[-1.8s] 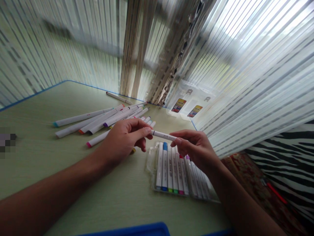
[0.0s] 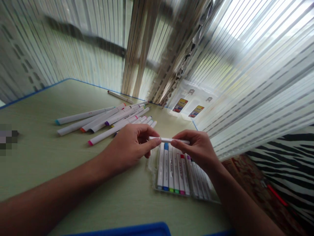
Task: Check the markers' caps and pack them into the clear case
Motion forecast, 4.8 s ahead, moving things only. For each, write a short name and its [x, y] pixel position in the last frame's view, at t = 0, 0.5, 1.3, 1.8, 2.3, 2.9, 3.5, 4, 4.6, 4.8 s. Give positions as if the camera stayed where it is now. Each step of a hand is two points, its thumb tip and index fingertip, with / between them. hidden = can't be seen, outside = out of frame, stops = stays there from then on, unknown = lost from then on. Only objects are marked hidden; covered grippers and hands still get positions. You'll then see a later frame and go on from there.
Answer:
white marker with black end: [169, 140] [173, 145] [165, 135] [164, 130] [164, 129] [164, 129] [170, 139] [174, 141] [174, 151] [175, 152]
left hand: [163, 142]/[161, 143] [166, 148]/[165, 148] [157, 130]/[155, 133] [148, 122]/[151, 125] [146, 121]/[149, 123] [149, 122]/[151, 123] [162, 134]/[161, 136] [164, 136]/[164, 133] [167, 135]/[166, 129] [169, 137]/[166, 129]
right hand: [169, 145]/[173, 144] [165, 150]/[169, 148] [177, 135]/[171, 135] [182, 134]/[175, 131] [184, 133]/[177, 131] [181, 134]/[177, 134] [172, 142]/[169, 144] [174, 136]/[174, 151] [174, 155]/[163, 146] [176, 157]/[164, 143]

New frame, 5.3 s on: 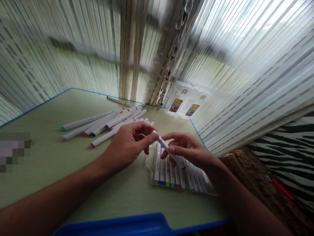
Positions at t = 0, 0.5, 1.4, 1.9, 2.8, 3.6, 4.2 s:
white marker with black end: [169, 149] [168, 146] [160, 130] [160, 129] [169, 146] [172, 147] [174, 140]
left hand: [163, 137]/[158, 135] [161, 142]/[158, 141] [146, 122]/[144, 126] [145, 122]/[144, 120] [164, 140]/[161, 127] [170, 154]/[175, 146] [172, 154]/[167, 146]
right hand: [168, 150]/[158, 142] [165, 144]/[161, 151] [173, 135]/[166, 132] [176, 132]/[169, 130] [167, 150]/[163, 147] [168, 153]/[163, 150] [172, 140]/[174, 127]

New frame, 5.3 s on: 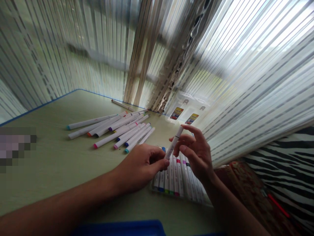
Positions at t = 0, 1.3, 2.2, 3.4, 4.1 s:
white marker with black end: [173, 144] [173, 155] [170, 156] [174, 147] [175, 146]
left hand: [170, 164]/[168, 171] [167, 162]/[176, 149] [170, 162]/[176, 150] [177, 166]/[185, 168] [177, 166]/[184, 168]
right hand: [180, 147]/[183, 128] [168, 154]/[164, 150] [166, 156]/[163, 153] [173, 141]/[171, 155] [173, 141]/[174, 156]

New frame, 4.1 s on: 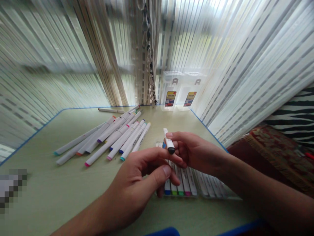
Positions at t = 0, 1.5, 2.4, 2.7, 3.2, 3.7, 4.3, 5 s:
white marker with black end: [169, 141] [233, 165] [217, 172] [218, 174] [217, 178] [217, 174] [214, 169] [214, 169]
left hand: [174, 167]/[184, 166] [228, 141]/[224, 136] [207, 147]/[206, 145] [197, 143]/[203, 146] [198, 145]/[205, 149] [200, 146]/[207, 149] [185, 122]/[183, 123] [142, 186]/[149, 167]
right hand: [166, 135]/[171, 153] [223, 161]/[232, 171] [222, 179]/[214, 166] [225, 181]/[210, 172] [229, 213]/[209, 173] [225, 202]/[214, 172] [226, 188]/[221, 163] [217, 155]/[212, 149]

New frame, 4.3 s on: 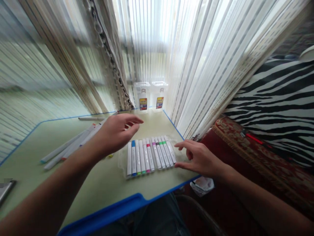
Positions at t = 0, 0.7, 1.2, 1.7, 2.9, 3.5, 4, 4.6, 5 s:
white marker with brown end: [91, 119] [91, 119] [96, 121] [92, 120] [121, 136] [134, 131] [134, 126] [140, 135] [139, 138]
left hand: [140, 125]/[143, 125] [117, 173]/[124, 160] [85, 123]/[87, 120] [98, 119]/[98, 113] [114, 127]/[116, 133] [114, 133]/[122, 130] [118, 130]/[120, 126] [124, 138]/[127, 135] [130, 140]/[130, 139]
right hand: [176, 164]/[175, 149] [173, 144]/[173, 140] [177, 139]/[177, 137] [195, 141]/[192, 139] [129, 138]/[127, 141] [141, 119]/[137, 123] [143, 118]/[142, 118] [134, 139]/[139, 137] [133, 140]/[137, 140]

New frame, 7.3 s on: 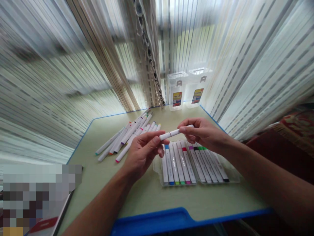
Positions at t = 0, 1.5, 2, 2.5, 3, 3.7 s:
left hand: [161, 137]/[165, 131] [166, 146]/[163, 139] [162, 138]/[163, 139] [162, 136]/[164, 137] [164, 139]/[166, 133] [163, 138]/[165, 134]
right hand: [178, 129]/[179, 130] [176, 134]/[180, 137] [177, 132]/[181, 136] [176, 133]/[181, 135] stops

